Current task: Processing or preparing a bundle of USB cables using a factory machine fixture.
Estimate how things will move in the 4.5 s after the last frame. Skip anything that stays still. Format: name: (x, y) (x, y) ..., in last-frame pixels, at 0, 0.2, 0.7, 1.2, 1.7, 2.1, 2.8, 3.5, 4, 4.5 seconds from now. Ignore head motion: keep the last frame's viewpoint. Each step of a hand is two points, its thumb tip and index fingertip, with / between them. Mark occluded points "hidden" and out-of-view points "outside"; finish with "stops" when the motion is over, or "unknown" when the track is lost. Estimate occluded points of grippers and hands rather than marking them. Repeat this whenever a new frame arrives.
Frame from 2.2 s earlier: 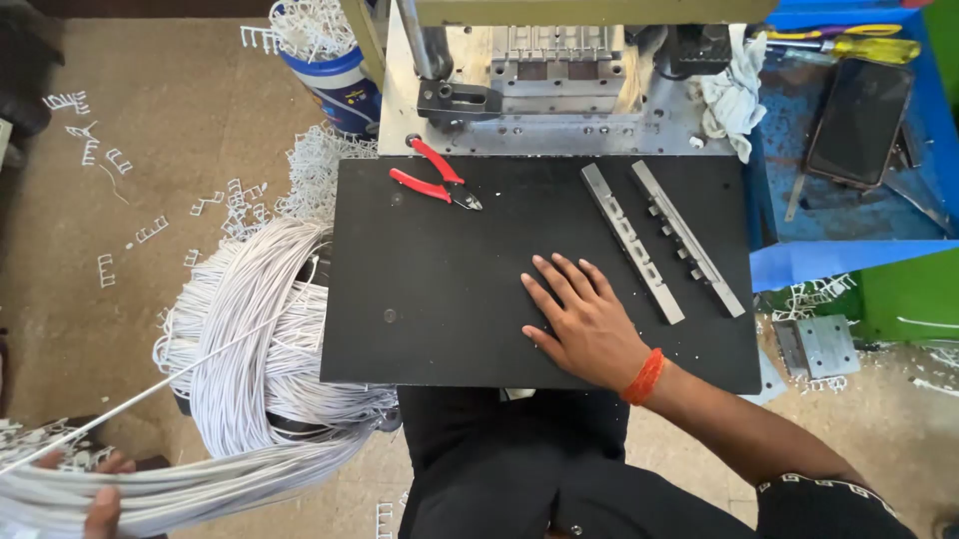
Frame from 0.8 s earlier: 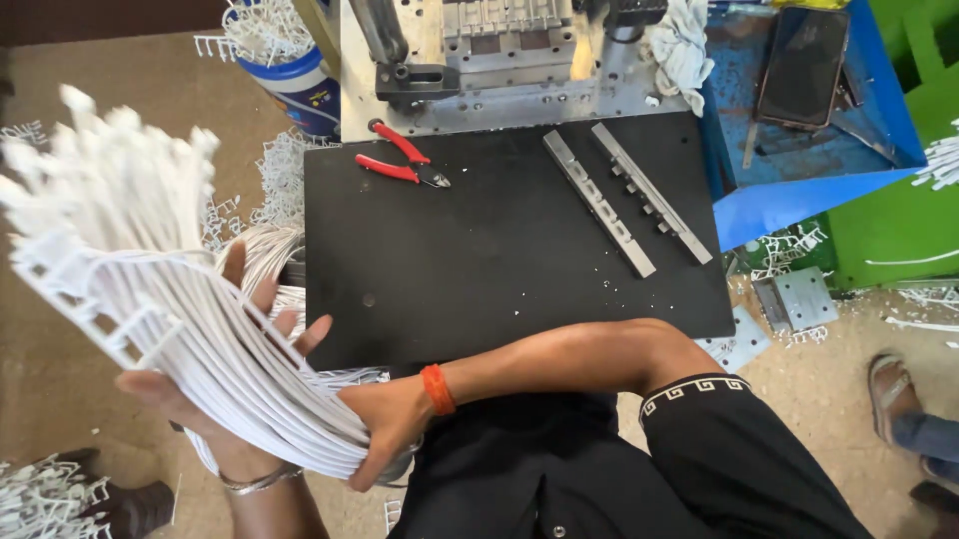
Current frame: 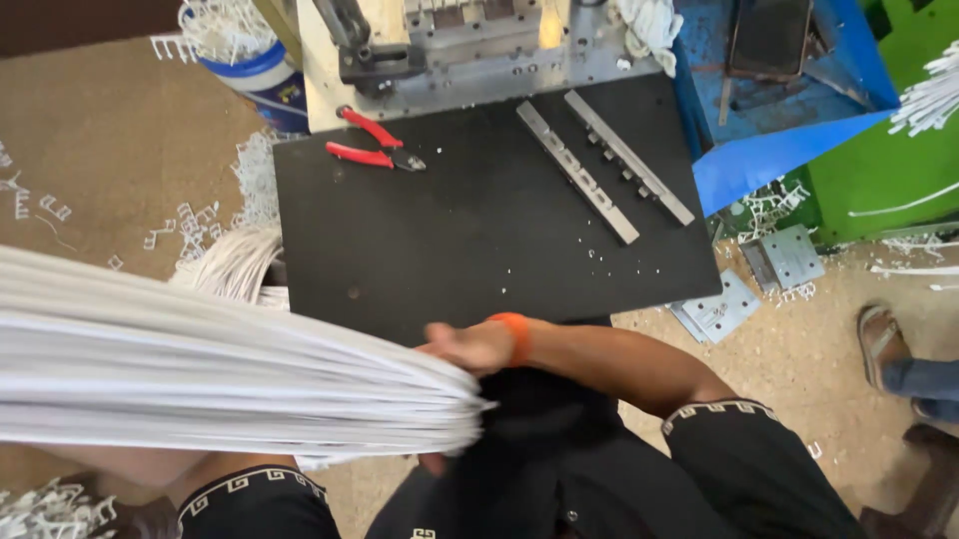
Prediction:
bundle of white USB cables: (210, 367) (241, 289) (441, 203) (442, 214) (452, 271) (450, 278) (449, 241) (392, 244) (384, 253) (394, 256)
right hand: (426, 332)/(373, 394) (570, 367)/(459, 402) (531, 337)/(515, 327) (558, 375)/(544, 306) (630, 443)/(553, 387) (610, 380)/(545, 380) (627, 461)/(599, 405) (586, 365)/(584, 329) (606, 386)/(599, 345) (585, 381)/(572, 333)

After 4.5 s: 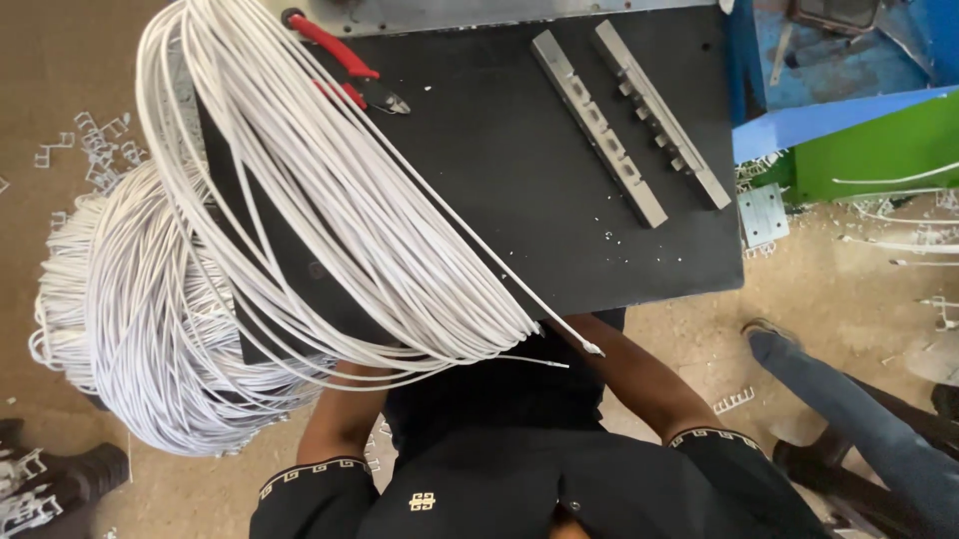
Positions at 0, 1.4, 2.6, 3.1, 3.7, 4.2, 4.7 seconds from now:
bundle of white USB cables: (345, 217) (354, 198) (345, 220) (352, 211) (338, 221) (357, 206) (356, 211)
left hand: (399, 416)/(408, 364) (513, 355)/(514, 322) (401, 390)/(413, 349) (432, 348)/(407, 375) (150, 39)/(206, 48) outside outside
right hand: (553, 356)/(542, 306) (559, 290)/(551, 272) (578, 392)/(541, 312) (491, 393)/(458, 346) (466, 400)/(440, 357) (476, 393)/(459, 343) (485, 349)/(487, 301)

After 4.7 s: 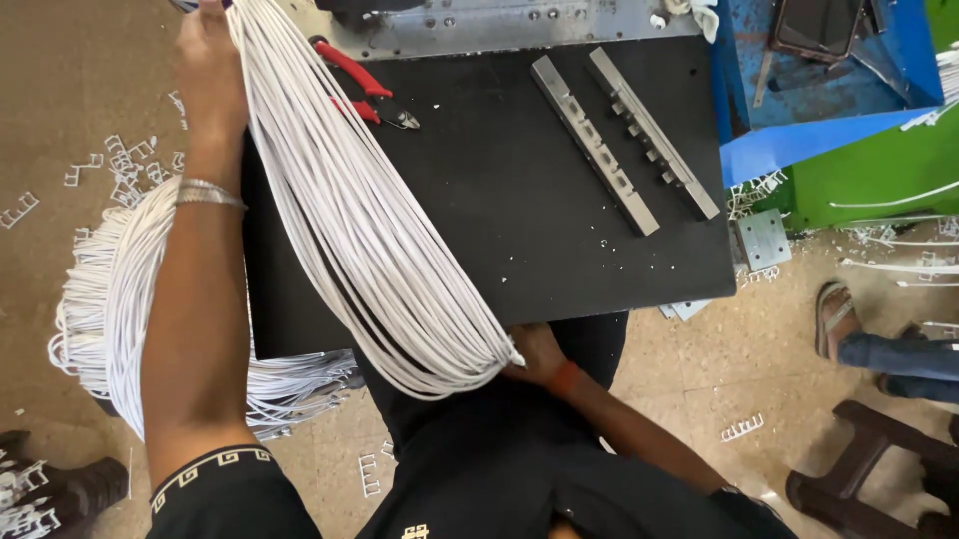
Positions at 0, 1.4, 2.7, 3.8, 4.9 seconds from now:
bundle of white USB cables: (375, 225) (367, 232) (355, 232) stops
left hand: outside/(214, 15) (484, 379)/(476, 336) (413, 409)/(428, 410) (582, 349)/(595, 329) (609, 146)/(611, 129)
right hand: (494, 364)/(497, 316) (520, 335)/(523, 295) (479, 456)/(459, 417) (674, 318)/(679, 285) (669, 246)/(619, 261)

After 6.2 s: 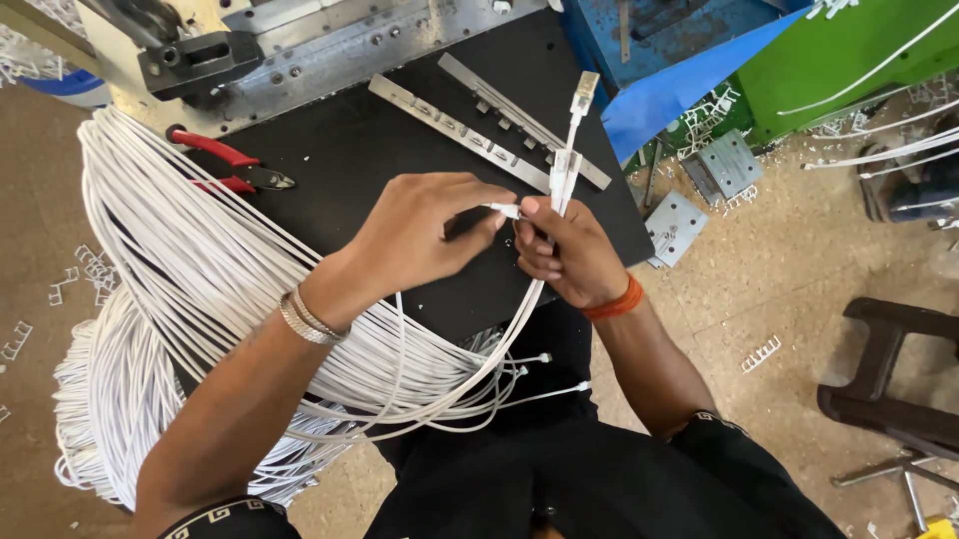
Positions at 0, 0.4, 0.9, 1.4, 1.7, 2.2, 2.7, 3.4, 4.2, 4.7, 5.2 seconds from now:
white USB cable: (400, 314) (407, 320) (401, 316) (392, 319) (389, 322) (386, 320) (387, 321) (385, 311) (353, 262) (358, 265) (335, 209)
white USB cable: (527, 307) (532, 313) (526, 318) (525, 317) (525, 317) (523, 319) (521, 320) (522, 316) (535, 288) (533, 288) (526, 291)
left hand: (496, 223)/(510, 202) (496, 237)/(514, 214) (503, 250)/(504, 229) (486, 249)/(495, 239) (489, 243)/(503, 224) (496, 247)/(498, 228) (498, 245)/(495, 227) (492, 228)/(494, 210) (402, 100)/(402, 106) (434, 121)/(422, 119) (432, 76)/(441, 79)
right hand: (534, 201)/(534, 242) (534, 223)/(530, 260) (525, 232)/(521, 269) (518, 233)/(515, 261) (527, 216)/(524, 262) (523, 221)/(519, 264) (521, 221)/(513, 257) (550, 205)/(531, 243) (556, 194)/(528, 209) (554, 199)/(526, 204) (548, 198)/(523, 212)

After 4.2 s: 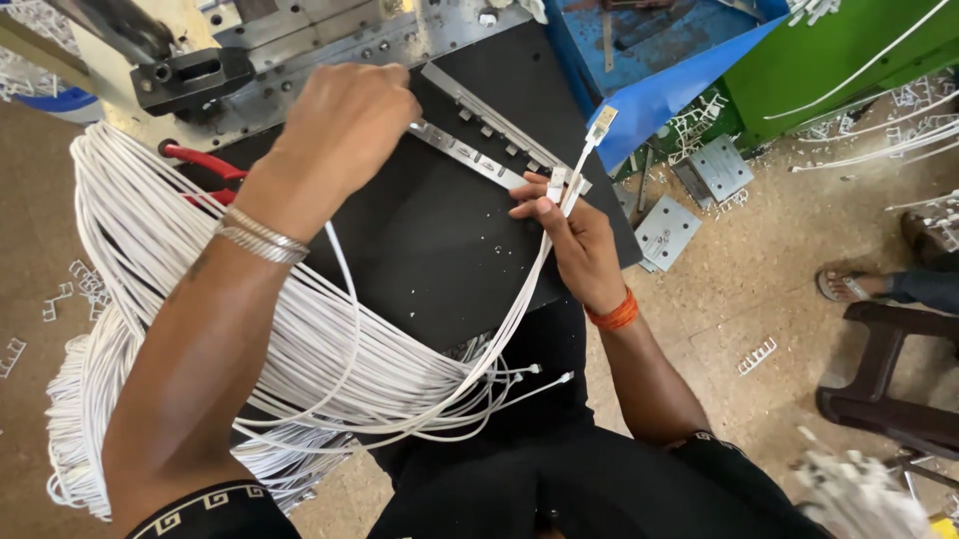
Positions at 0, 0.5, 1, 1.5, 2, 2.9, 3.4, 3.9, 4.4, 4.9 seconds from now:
white USB cable: (345, 269) (350, 272) (326, 218) stops
white USB cable: hidden hidden (361, 263) (413, 324) (409, 325) (391, 318) (383, 319) (355, 294) (362, 285) (351, 282)
white USB cable: (527, 292) (525, 292) (519, 295) (525, 316) (522, 317) (516, 312) (518, 316) (523, 299) stops
left hand: (391, 108)/(392, 114) (423, 128)/(412, 127) (418, 84)/(428, 87) (497, 232)/(499, 220) (493, 244)/(507, 223) (480, 245)/(492, 224) (478, 245)/(490, 222) (437, 184)/(448, 164) (423, 138)/(418, 140) (423, 130)/(411, 138)
right hand: (546, 198)/(519, 213) (543, 203)/(516, 209) (538, 202)/(514, 216) (535, 206)/(521, 258) (527, 223)/(534, 263) (510, 225)/(507, 257) (515, 224)/(520, 269) (536, 195)/(507, 204) (528, 202)/(504, 225) (528, 208)/(503, 234)

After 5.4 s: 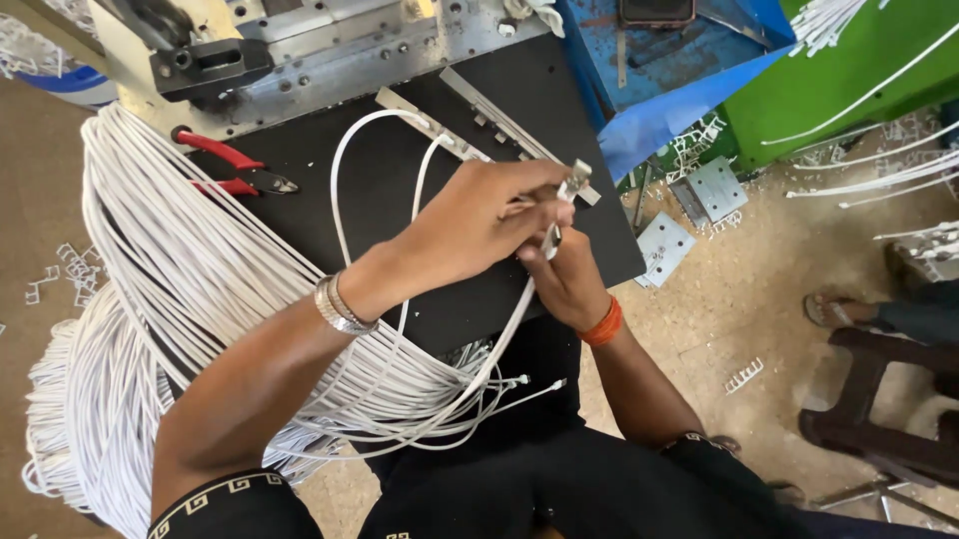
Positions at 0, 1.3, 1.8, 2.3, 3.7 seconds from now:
white USB cable: (517, 314) (506, 304) (413, 297) (411, 307) (411, 307)
white USB cable: (520, 311) (512, 300) (417, 305) (418, 319) (409, 319)
left hand: (555, 205)/(562, 177) (566, 175)/(567, 179) (505, 180)/(513, 162) (531, 247)/(535, 227) (523, 245)/(520, 234)
right hand: (522, 239)/(507, 222) (529, 239)/(522, 226) (531, 223)/(525, 220) (560, 216)/(552, 262) (560, 210)/(536, 244)

